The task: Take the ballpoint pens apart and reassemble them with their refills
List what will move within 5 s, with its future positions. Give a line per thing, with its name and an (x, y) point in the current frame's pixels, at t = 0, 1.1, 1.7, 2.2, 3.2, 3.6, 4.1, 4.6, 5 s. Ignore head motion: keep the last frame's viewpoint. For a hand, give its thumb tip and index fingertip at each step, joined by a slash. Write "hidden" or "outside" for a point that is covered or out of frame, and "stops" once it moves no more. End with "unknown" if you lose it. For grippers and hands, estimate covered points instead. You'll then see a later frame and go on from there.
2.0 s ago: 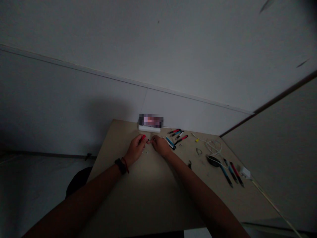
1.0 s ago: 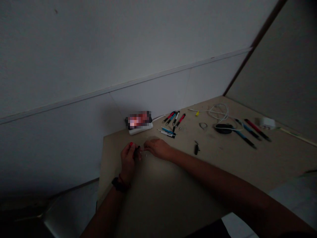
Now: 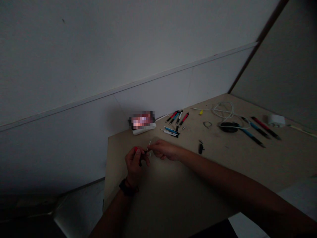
red pen barrel: (135, 151) (148, 151) (148, 151) (147, 150) (149, 151) (148, 152) (148, 153) (143, 149) (140, 148)
white pen refill: (150, 143) (155, 136) (152, 137) (148, 142) (150, 143) (150, 143) (150, 143) (144, 140) (141, 139)
left hand: (139, 150)/(144, 155) (152, 151)/(155, 157) (152, 151)/(153, 157) (152, 151)/(153, 157) (153, 151)/(153, 157) (153, 151)/(152, 157) (154, 151)/(153, 155) (147, 147)/(149, 153) (145, 145)/(147, 151)
right hand: (146, 147)/(149, 153) (154, 135)/(152, 141) (149, 142)/(147, 147) (145, 148)/(150, 156) (147, 144)/(149, 149) (148, 144)/(148, 148) (146, 146)/(150, 149) (147, 145)/(148, 146) (146, 148)/(146, 147)

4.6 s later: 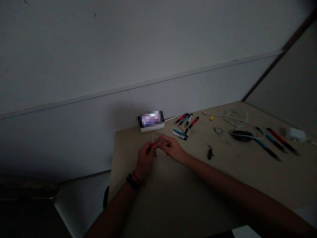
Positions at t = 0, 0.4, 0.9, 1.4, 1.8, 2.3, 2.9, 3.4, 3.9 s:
white pen refill: (153, 138) (150, 136) (150, 137) (148, 136) (153, 138) (160, 140) (161, 141) (154, 139) (151, 137)
black pen grip section: hidden hidden (156, 141) (155, 145) (160, 138) (167, 128) (165, 130) (157, 136) (155, 145)
left hand: (156, 145)/(156, 152) (154, 143)/(155, 149) (154, 144)/(156, 146) (152, 143)/(152, 148) (155, 144)/(156, 148) (159, 148)/(162, 150) (160, 148)/(162, 152) (156, 146)/(160, 146) (154, 145)/(157, 142)
right hand: (156, 144)/(156, 145) (155, 146)/(153, 146) (158, 140)/(157, 141) (155, 146)/(156, 148) (154, 148)/(157, 152) (167, 131)/(161, 133) (165, 133)/(160, 134) (158, 138)/(157, 142) (165, 145)/(154, 141)

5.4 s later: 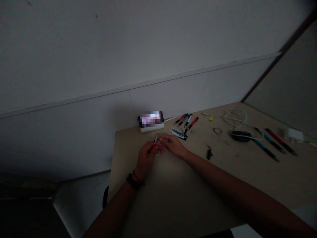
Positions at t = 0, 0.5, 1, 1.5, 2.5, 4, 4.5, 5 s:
black pen grip section: hidden hidden hidden hidden hidden (167, 130) (167, 131) (158, 141)
small metal pen spring: (157, 155) (159, 146) (161, 135) (161, 137) (157, 140) hidden hidden hidden
left hand: (158, 147)/(161, 147) (158, 147)/(161, 147) (160, 148)/(162, 148) (160, 149)/(163, 149) (160, 149)/(162, 151) (158, 147)/(157, 154) stops
right hand: (157, 141)/(158, 143) (161, 136)/(158, 135) (164, 133)/(163, 131) (164, 133)/(162, 133) (158, 141)/(159, 142) (169, 129)/(170, 125) (169, 130)/(171, 126) (161, 140)/(163, 137)

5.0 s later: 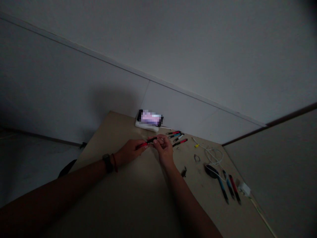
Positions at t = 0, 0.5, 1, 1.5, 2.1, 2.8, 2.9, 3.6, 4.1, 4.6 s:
left hand: (148, 147)/(143, 153) (147, 146)/(143, 152) (146, 145)/(148, 149) (145, 145)/(149, 143) stops

